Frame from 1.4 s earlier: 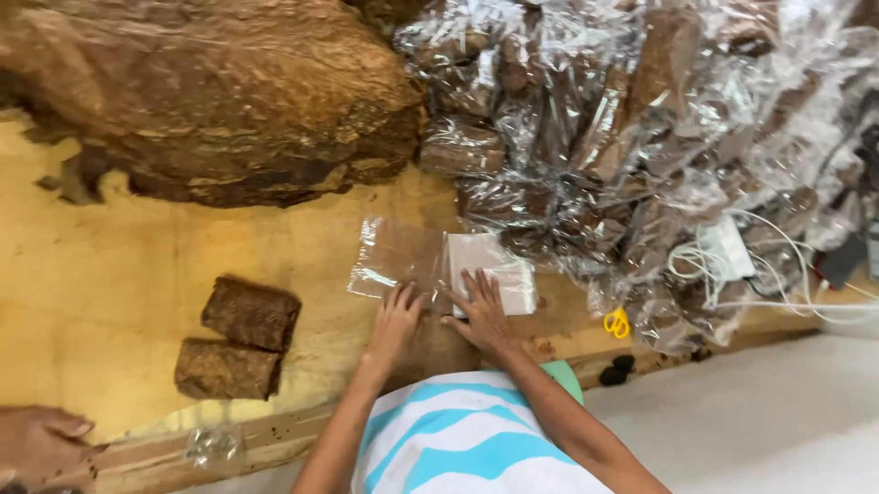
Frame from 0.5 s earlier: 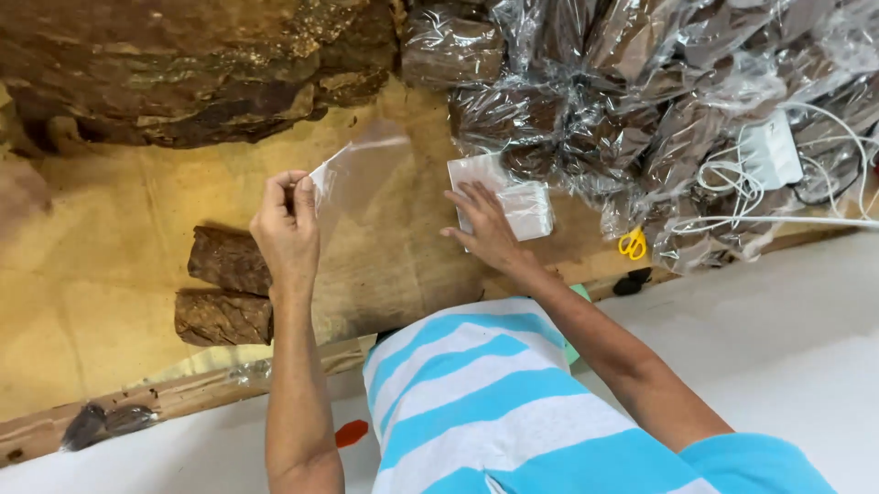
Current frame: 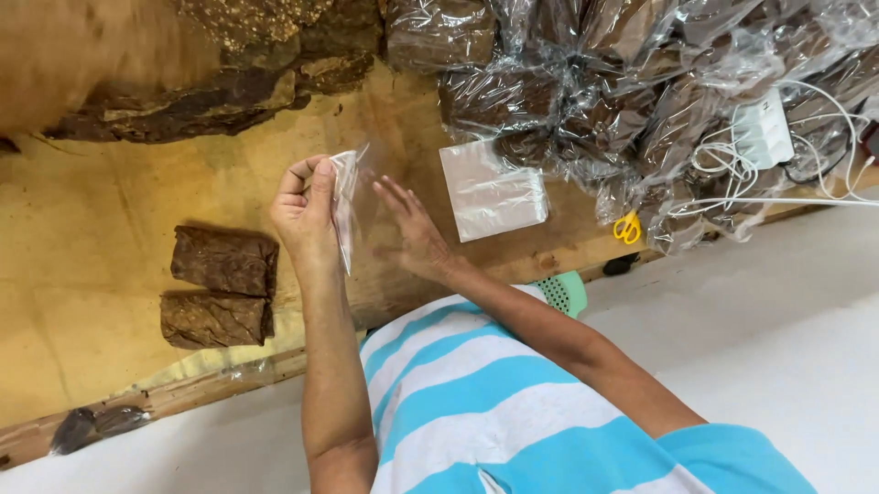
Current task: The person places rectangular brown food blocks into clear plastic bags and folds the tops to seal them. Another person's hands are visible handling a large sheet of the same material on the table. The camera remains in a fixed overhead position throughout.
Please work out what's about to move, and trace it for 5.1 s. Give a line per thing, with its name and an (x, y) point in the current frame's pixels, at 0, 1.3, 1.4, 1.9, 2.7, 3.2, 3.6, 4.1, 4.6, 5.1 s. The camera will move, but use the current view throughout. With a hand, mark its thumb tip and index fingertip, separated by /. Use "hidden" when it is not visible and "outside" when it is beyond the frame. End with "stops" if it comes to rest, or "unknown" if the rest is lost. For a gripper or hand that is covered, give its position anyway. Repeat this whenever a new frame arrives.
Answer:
clear plastic bag: (350, 199) (394, 188) (409, 193) (429, 186) (404, 184) (397, 191) (257, 189) (374, 186) (381, 184) (403, 174)
clear plastic bag: hidden hidden hidden hidden hidden (450, 197) (443, 181) (401, 168) stops
left hand: (323, 163)/(325, 158) (247, 209)/(308, 186) (269, 203)/(317, 185) (400, 210)/(388, 195) (471, 217)/(460, 208) (372, 203)/(373, 204) (201, 212)/(196, 230) (400, 200)/(397, 207) (422, 199)/(418, 199) (386, 202)/(376, 201)
right hand: (369, 252)/(373, 179) (462, 147)/(473, 149) (469, 153)/(482, 156) (513, 171)/(514, 182) (458, 203)/(460, 207) (491, 189)/(490, 195) (515, 173)/(526, 183) (445, 198)/(446, 191) (426, 226)/(434, 210) (463, 204)/(470, 208)

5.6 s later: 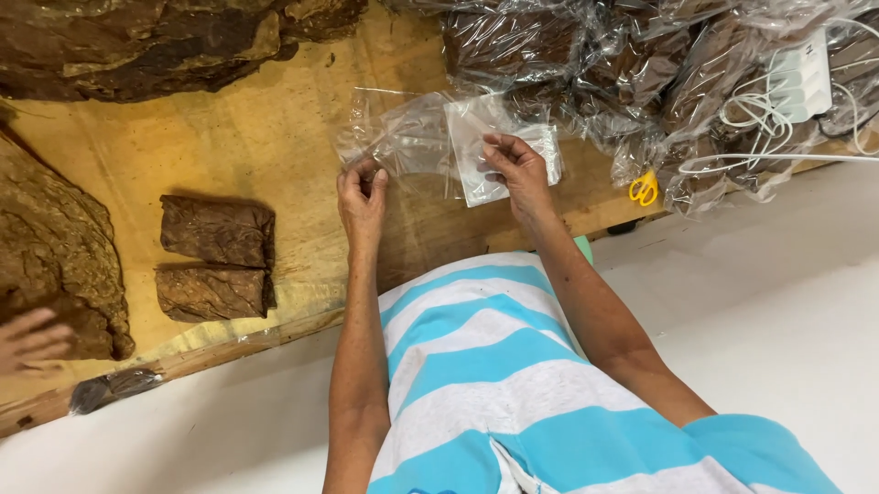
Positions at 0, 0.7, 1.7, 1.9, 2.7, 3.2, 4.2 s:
clear plastic bag: (419, 137) (410, 150) (434, 179) (432, 184) (447, 203) (432, 218) (425, 200)
left hand: (384, 170)/(373, 165) (382, 173)/(374, 166) (438, 175)/(434, 173) (447, 174)/(442, 171) (436, 177)/(435, 174) (410, 160)/(425, 186) (431, 203)/(407, 191)
right hand: (482, 147)/(487, 135) (469, 139)/(473, 154) (455, 210)/(455, 185) (452, 204)/(449, 181) (447, 195)/(455, 203) (445, 210)/(447, 211) (444, 190)/(446, 186)

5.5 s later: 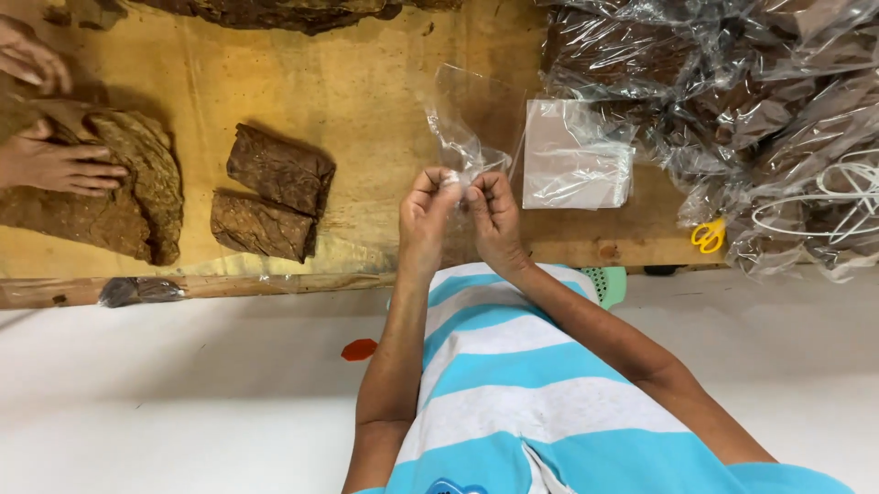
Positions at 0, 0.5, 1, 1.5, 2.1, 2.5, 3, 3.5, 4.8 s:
clear plastic bag: (460, 148) (451, 181) (459, 170) (446, 171) (490, 144) (529, 145) (508, 144) (483, 95) (452, 82)
dark brown rolled leaf block: (280, 169) (280, 169) (280, 169) (280, 169) (280, 169) (280, 169) (280, 169) (280, 169) (323, 137)
left hand: (459, 184)/(455, 180) (409, 173)/(408, 169) (464, 205)/(449, 191) (453, 187)/(450, 186) (549, 202)/(553, 190) (561, 233)/(563, 227) (472, 134)/(463, 121) (443, 58)/(442, 57) (333, 156)/(303, 128)
right hand: (473, 189)/(471, 193) (494, 170)/(493, 172) (480, 172)/(480, 168) (471, 187)/(485, 191) (521, 167)/(513, 154) (570, 119)/(551, 87) (557, 120)/(525, 99) (524, 198)/(503, 184) (486, 147)/(487, 115)

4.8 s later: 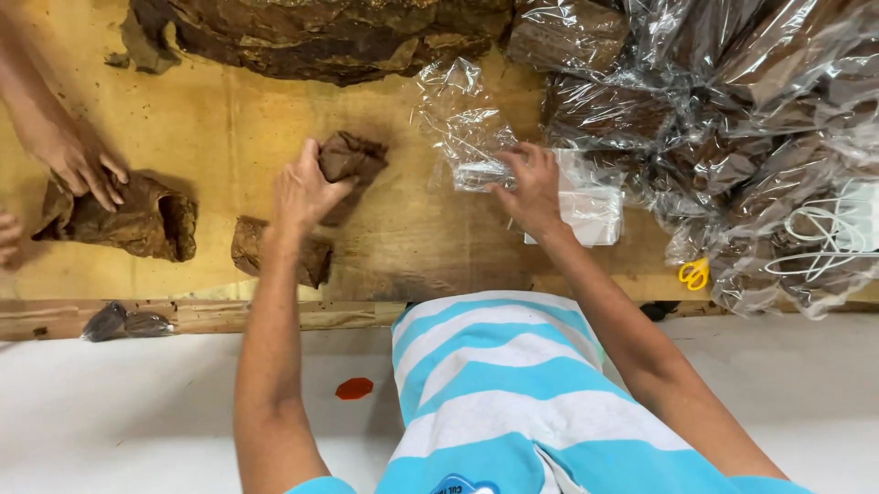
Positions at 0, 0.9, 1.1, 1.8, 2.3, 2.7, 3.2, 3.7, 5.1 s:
clear plastic bag: (464, 126) (447, 131) (439, 144) (443, 152) (458, 134) (429, 153) (428, 155) (441, 178) hidden
dark brown rolled leaf block: (349, 167) (450, 227) (439, 230) (423, 222) (440, 217) (441, 192) (433, 193) (448, 146) hidden
left hand: (354, 186)/(329, 161) (454, 216)/(435, 206) (452, 219)/(435, 195) (372, 226)/(418, 210) (451, 235)/(441, 211) (443, 228)/(428, 215) (429, 228)/(421, 221) (446, 166)/(438, 151) (458, 250)/(461, 220)
right hand: (493, 184)/(495, 155) (437, 202)/(429, 198) (448, 216)/(444, 202) (444, 231)/(446, 223) (443, 197)/(446, 181) (454, 233)/(449, 216) (465, 224)/(463, 220) (448, 280)/(451, 278) (674, 156)/(604, 147)

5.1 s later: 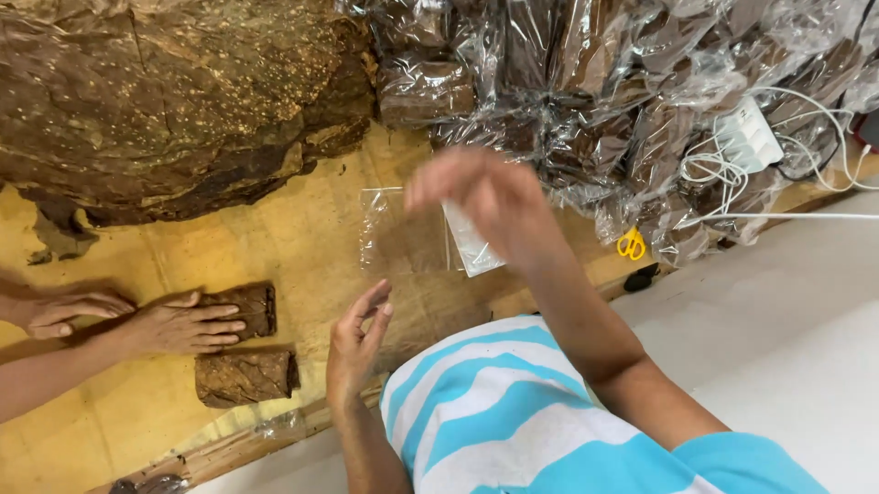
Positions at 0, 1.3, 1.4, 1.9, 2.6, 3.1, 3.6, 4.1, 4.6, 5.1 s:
clear plastic bag: (409, 229) (409, 229) (409, 229) (405, 223) (423, 229) (431, 228) (369, 228) (361, 226) (396, 232) (423, 237)
left hand: (391, 311)/(386, 282) (392, 276)/(391, 260) (375, 266)/(361, 251) (377, 250)/(369, 253) (371, 255)/(364, 253) (361, 263)/(357, 261) (346, 284)/(335, 275) (419, 261)/(414, 260) (386, 260)/(387, 259) (426, 254)/(434, 256)
right hand: (481, 188)/(429, 200) (573, 453)/(541, 459) (573, 465)/(545, 464) (435, 316)/(438, 319) (501, 228)/(521, 208) (498, 216)/(501, 219) (439, 250)/(445, 247) (430, 252)/(431, 254) (440, 229)/(440, 240) (437, 226)/(442, 231)

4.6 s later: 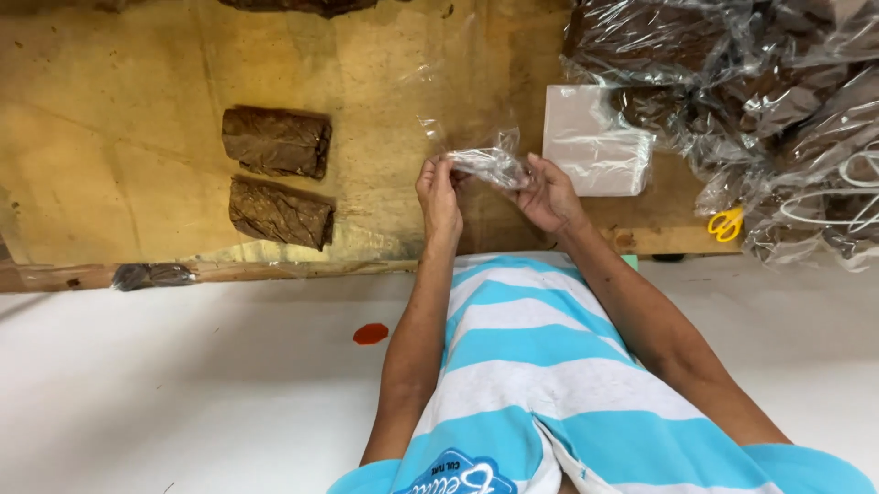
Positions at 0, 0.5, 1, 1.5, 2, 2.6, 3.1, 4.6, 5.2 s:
clear plastic bag: (474, 130) (501, 148) (492, 159) (539, 143) (579, 125) (532, 105) (544, 96) (528, 105) (507, 128)
brown rolled leaf block: (276, 143) (276, 143) (276, 143) (276, 143) (283, 148) (442, 172) (510, 156) (512, 162) (509, 140)
left hand: (450, 158)/(452, 156) (502, 171)/(509, 175) (453, 148)/(464, 154) (441, 151)/(436, 131) (274, 152)/(280, 131) (454, 191)/(431, 133) (509, 172)/(505, 132) (521, 203)/(503, 152) (503, 175)/(495, 159)
right hand: (527, 148)/(523, 160) (521, 140)/(524, 148) (522, 166)/(521, 162) (563, 119)/(588, 130) (611, 106)/(644, 112) (517, 107)/(524, 107) (522, 124)/(517, 100) (493, 149)/(490, 129) (491, 218)/(493, 187)

